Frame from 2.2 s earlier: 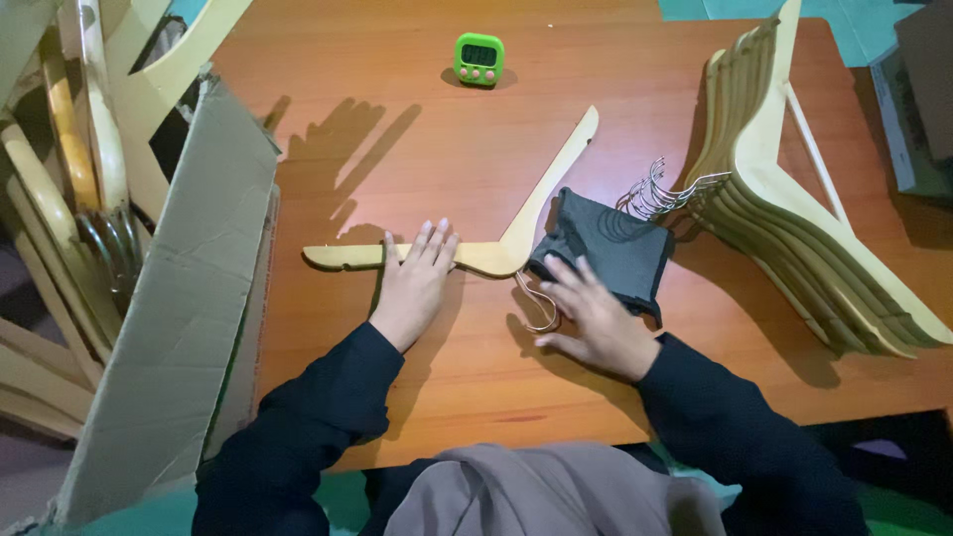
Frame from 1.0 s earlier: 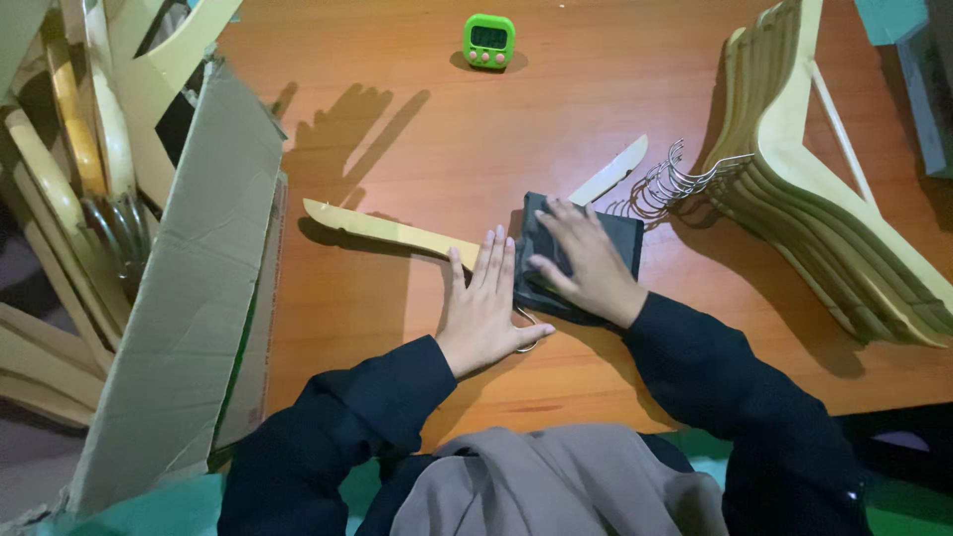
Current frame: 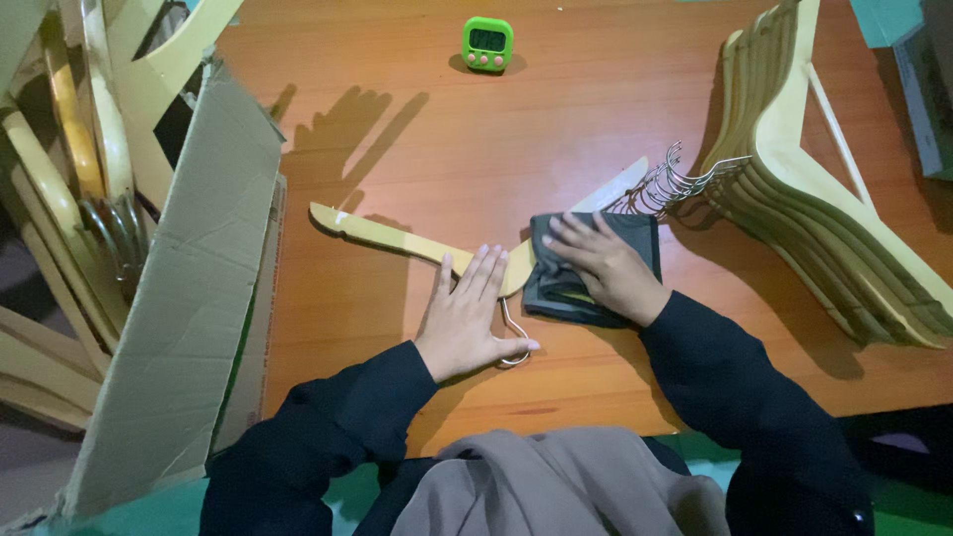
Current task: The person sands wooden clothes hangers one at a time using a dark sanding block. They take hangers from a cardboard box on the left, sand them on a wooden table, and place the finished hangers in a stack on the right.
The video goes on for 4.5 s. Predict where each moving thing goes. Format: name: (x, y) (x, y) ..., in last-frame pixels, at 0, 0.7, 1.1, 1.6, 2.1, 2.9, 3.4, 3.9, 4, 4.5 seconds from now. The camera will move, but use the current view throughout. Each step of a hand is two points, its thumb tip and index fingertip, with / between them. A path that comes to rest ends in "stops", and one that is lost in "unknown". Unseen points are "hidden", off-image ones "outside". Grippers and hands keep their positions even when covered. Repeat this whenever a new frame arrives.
wooden clothes hanger with metal hook: (506, 277) (494, 285) stops
dark folded sanding pad: (594, 268) (568, 291) (566, 292) (562, 293) (563, 293) (566, 296) (563, 298) (563, 292) (567, 292) (545, 289)
left hand: (535, 349)/(497, 252) (506, 315)/(498, 258) (506, 308)/(488, 249) (501, 310)/(519, 264) (503, 301)/(514, 265) (500, 302)/(516, 261) (513, 317)/(512, 262) (489, 300)/(487, 248) (484, 300)/(488, 253) (473, 291)/(462, 242)
right hand: (568, 267)/(543, 237) (545, 341)/(542, 307) (551, 323)/(551, 313) (540, 317)/(541, 303) (536, 350)/(526, 265) (553, 358)/(528, 302) (533, 281)/(526, 233) (507, 336)/(505, 277) (517, 314)/(505, 269) (512, 315)/(491, 270)

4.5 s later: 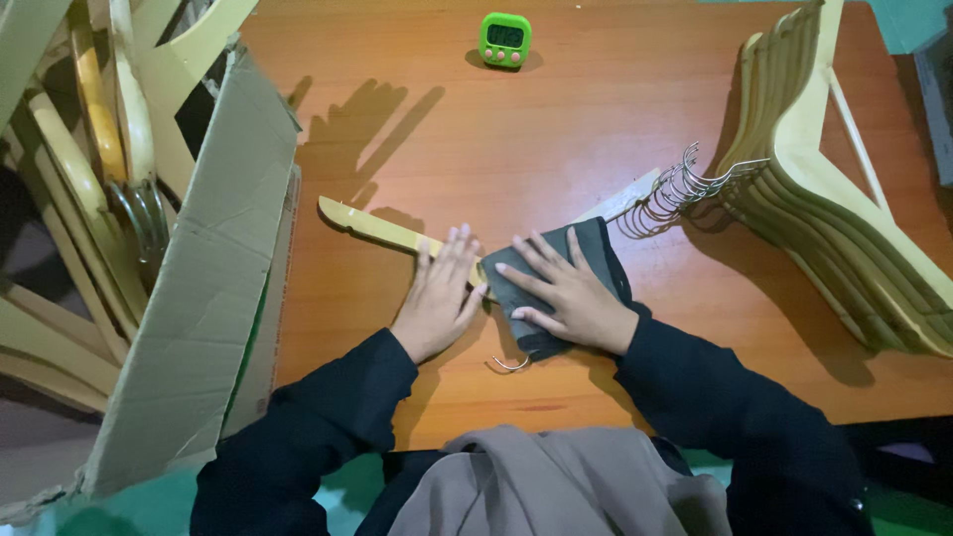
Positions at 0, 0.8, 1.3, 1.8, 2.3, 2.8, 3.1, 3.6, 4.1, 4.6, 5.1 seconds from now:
wooden clothes hanger with metal hook: (499, 281) (498, 281) (494, 283) (483, 288) (482, 290) (484, 291) stops
dark folded sanding pad: (557, 287) (551, 290) (564, 286) (575, 281) (579, 277) (603, 257) (560, 294) (570, 290) (595, 265) (556, 302) (592, 272)
left hand: (484, 288)/(473, 238) (482, 297)/(464, 243) (484, 302)/(461, 242) (464, 303)/(445, 248) (480, 317)/(465, 259) (483, 316)/(474, 269) (481, 318)/(474, 268) (481, 320)/(472, 267) stops
right hand: (522, 313)/(503, 267) (541, 305)/(501, 279) (549, 296)/(514, 267) (553, 294)/(523, 262) (563, 280)/(530, 249) (581, 256)/(559, 220) (537, 312)/(508, 281) (553, 301)/(521, 267) (574, 264)/(551, 230) (546, 324)/(502, 295) (568, 271)/(546, 236)

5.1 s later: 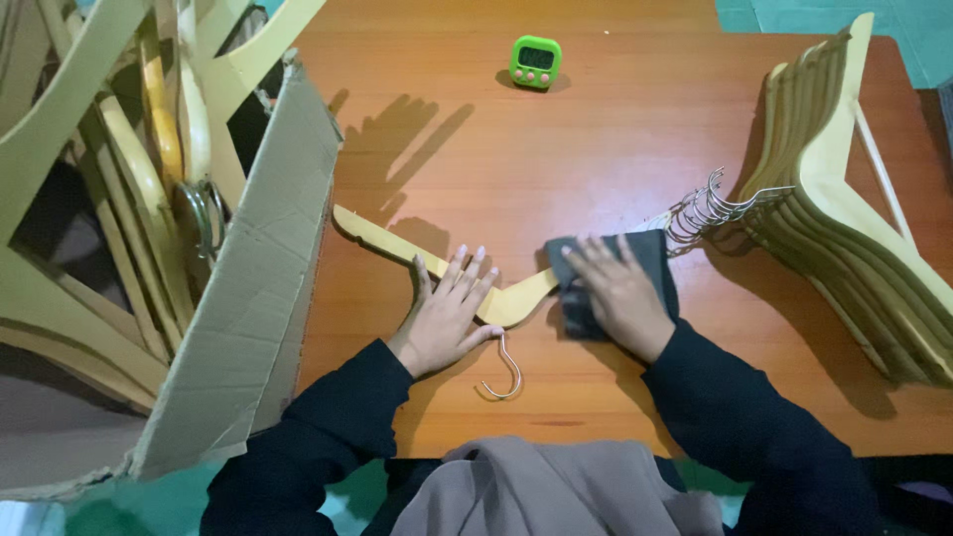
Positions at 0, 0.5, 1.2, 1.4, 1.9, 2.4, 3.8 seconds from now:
right hand: (590, 282)/(569, 247) (581, 290)/(564, 252) (588, 271)/(575, 236) (585, 278)/(571, 243) (571, 289)/(555, 255) (564, 295)/(548, 262) (568, 288)/(546, 257)

